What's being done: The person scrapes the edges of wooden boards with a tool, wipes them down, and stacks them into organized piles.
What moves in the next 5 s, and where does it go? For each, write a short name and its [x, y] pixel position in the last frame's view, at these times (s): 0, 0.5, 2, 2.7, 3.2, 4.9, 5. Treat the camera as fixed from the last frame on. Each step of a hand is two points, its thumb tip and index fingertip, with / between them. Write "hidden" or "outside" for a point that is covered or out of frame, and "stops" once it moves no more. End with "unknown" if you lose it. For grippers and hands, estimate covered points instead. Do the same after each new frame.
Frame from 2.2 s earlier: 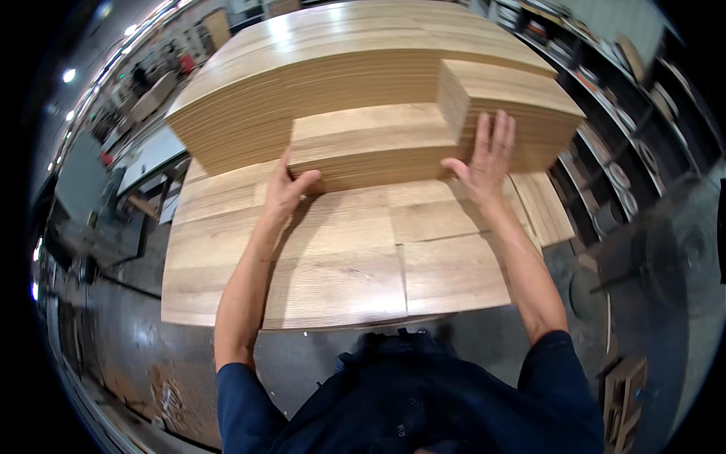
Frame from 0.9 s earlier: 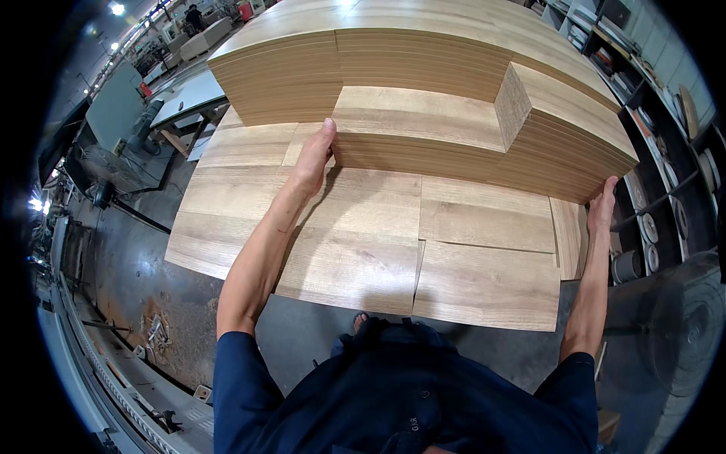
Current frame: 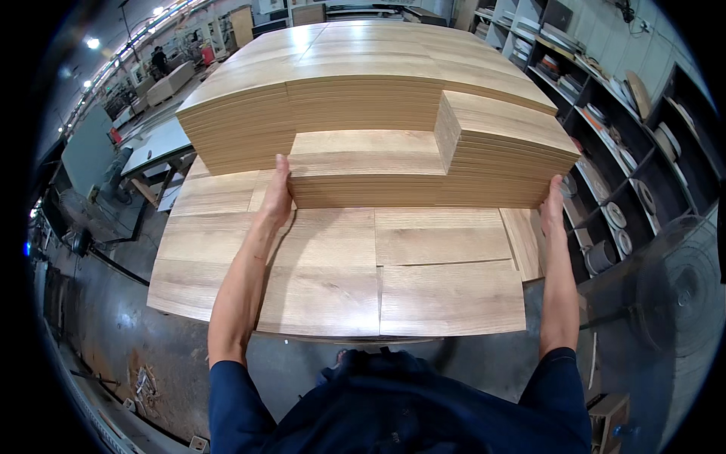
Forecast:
left hand: [273, 156]/[301, 152] [242, 254]/[237, 237] outside outside outside outside outside
right hand: [561, 177]/[546, 175] [553, 182]/[558, 164] outside outside outside outside outside

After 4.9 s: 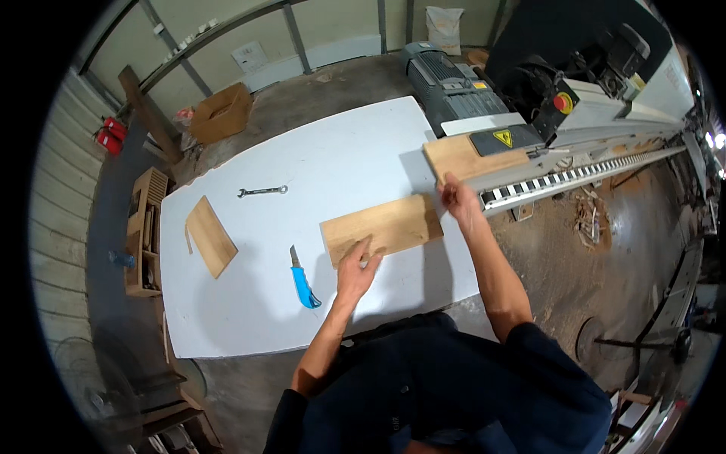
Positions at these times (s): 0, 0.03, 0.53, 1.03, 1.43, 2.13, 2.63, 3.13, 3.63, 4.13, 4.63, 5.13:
light oak board: [471, 158] [464, 163] [378, 228] [373, 226] [380, 230] [379, 230] [377, 230] [378, 229] [374, 236] stops
light oak board: hidden hidden hidden hidden hidden hidden hidden hidden hidden [518, 155] [470, 149] [407, 203]
blue utility knife: [302, 283] [302, 283] [302, 283] [302, 283] [302, 283] [302, 283] [302, 283] [302, 283] [302, 283] [274, 271] [246, 293] [246, 293]
left hand: [377, 257]/[366, 241] [379, 256]/[371, 242] [338, 254]/[337, 242] [344, 267]/[328, 240] [343, 266]/[332, 243] [340, 268]/[330, 240] [345, 269]/[329, 242] [330, 256]/[323, 244] [326, 263]/[322, 248] [292, 273]/[287, 266] [308, 276]/[304, 267] [371, 237]/[368, 225]
right hand: [447, 174]/[444, 179] [440, 181]/[437, 185] [432, 222]/[431, 224] [432, 239]/[435, 216] [435, 240]/[441, 231] [436, 240]/[441, 232] [436, 240]/[441, 234] [434, 227]/[435, 228] [430, 233]/[430, 232] [462, 187]/[455, 197] [460, 162]/[452, 171] [413, 223]/[404, 230]

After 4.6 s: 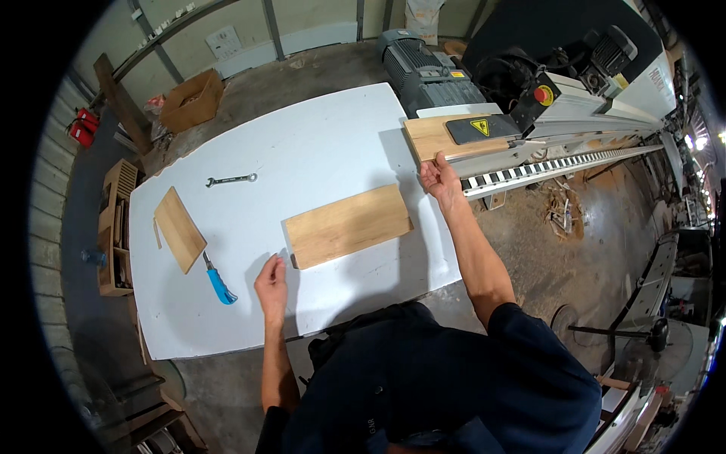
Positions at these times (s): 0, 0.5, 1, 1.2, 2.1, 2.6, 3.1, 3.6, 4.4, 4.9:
light oak board: [451, 138] [387, 190] [348, 223] [349, 224] [350, 222] [348, 224] [348, 223] [347, 225] [315, 233] hidden
light oak board: hidden hidden hidden hidden hidden hidden [512, 143] [512, 143] [404, 183] [352, 223]
left hand: [281, 264]/[277, 255] [347, 224]/[344, 211] [301, 247]/[298, 231] [306, 263]/[290, 238] [305, 264]/[296, 242] [300, 248]/[286, 238] [300, 252]/[292, 238] [317, 265]/[294, 241] [353, 233]/[344, 213] [301, 235]/[294, 224]
right hand: [440, 152]/[431, 160] [390, 211]/[381, 218] [416, 217]/[416, 217] [414, 230]/[419, 215] [412, 233]/[413, 227] [410, 215]/[409, 222] [409, 214]/[412, 226] [410, 210]/[408, 217] [384, 218]/[378, 215] [421, 203]/[426, 215]

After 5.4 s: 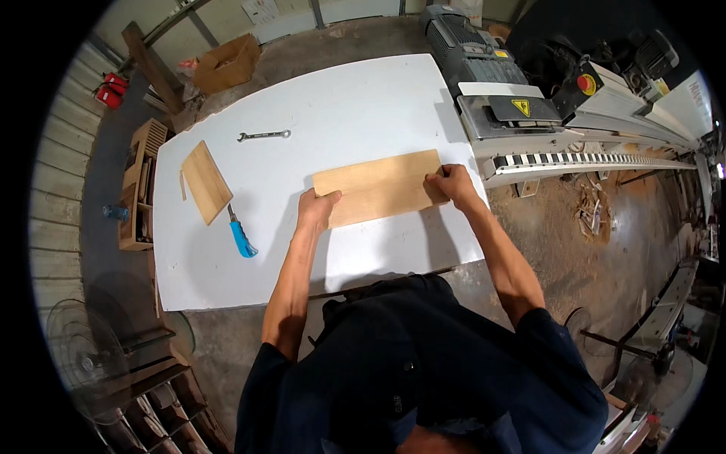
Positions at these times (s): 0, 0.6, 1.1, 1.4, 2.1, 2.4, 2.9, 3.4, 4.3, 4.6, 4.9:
light oak board: [379, 187] [378, 190] [380, 190] [388, 189] [437, 314] [432, 398] outside outside outside outside outside
left hand: [339, 191]/[333, 185] [333, 211]/[310, 183] [330, 216]/[313, 191] [320, 220]/[317, 206] [381, 268]/[395, 251] [415, 333]/[434, 326] outside outside outside outside outside
right hand: [428, 176]/[432, 172] [429, 200]/[447, 164] [437, 203]/[446, 170] [432, 207]/[441, 179] [447, 364]/[471, 354] [414, 440]/[437, 440] outside outside outside outside outside

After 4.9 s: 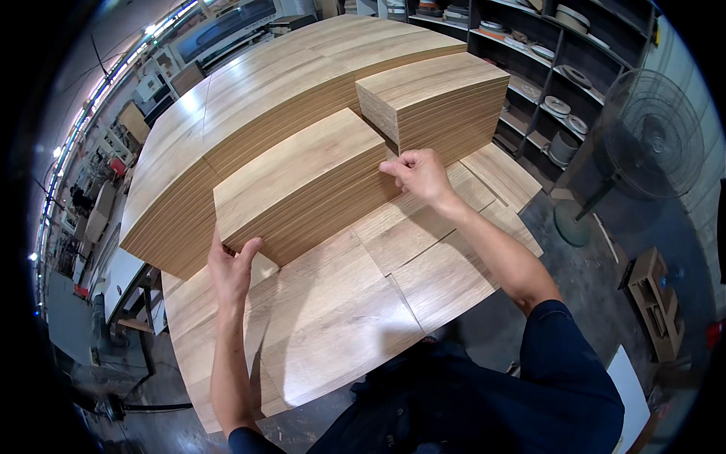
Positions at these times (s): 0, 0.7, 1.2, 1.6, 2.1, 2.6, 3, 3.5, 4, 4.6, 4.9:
left hand: [257, 240]/[236, 215] [271, 232]/[249, 214] [274, 233]/[247, 211] [269, 231]/[233, 220] [378, 179]/[379, 172] [196, 242]/[201, 225] [201, 236]/[230, 211] [199, 337]/[217, 299] outside outside outside
right hand: [383, 166]/[395, 178] [398, 157]/[405, 172] [476, 115]/[473, 116] [486, 106]/[497, 104] [484, 108]/[484, 104] [513, 80]/[488, 82] [514, 81]/[494, 80] [528, 74]/[516, 62] [274, 264]/[266, 257] [241, 373]/[234, 370] outside

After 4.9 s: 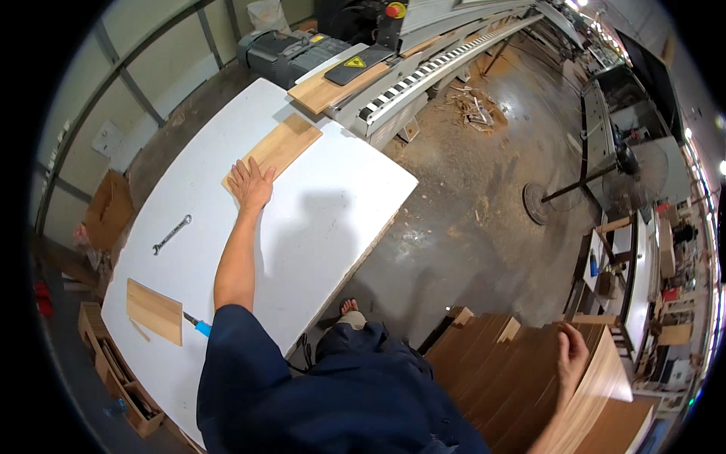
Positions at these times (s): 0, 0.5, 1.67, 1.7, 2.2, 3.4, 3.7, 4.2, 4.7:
light oak board: [273, 154] [287, 172] hidden hidden hidden hidden hidden hidden hidden
light oak board: [335, 86] [335, 86] [285, 181] [285, 183] [284, 185] hidden hidden hidden hidden
light oak board: hidden hidden [331, 92] [331, 92] [331, 92] [291, 182] [285, 186] [284, 186] [284, 195]
left hand: [273, 170]/[251, 159] [297, 207]/[277, 188] [272, 237]/[252, 219] [272, 238]/[253, 221] [273, 240]/[254, 227] [269, 229]/[245, 219] [274, 236]/[248, 222] [269, 228]/[245, 223] [257, 242]/[230, 244]
right hand: [562, 334]/[563, 326] [351, 141]/[348, 145] [338, 167]/[336, 159] [338, 168]/[336, 159] [333, 169]/[336, 161] [342, 165]/[342, 159] [341, 165]/[340, 158] [336, 163]/[337, 162] [317, 126]/[322, 135]

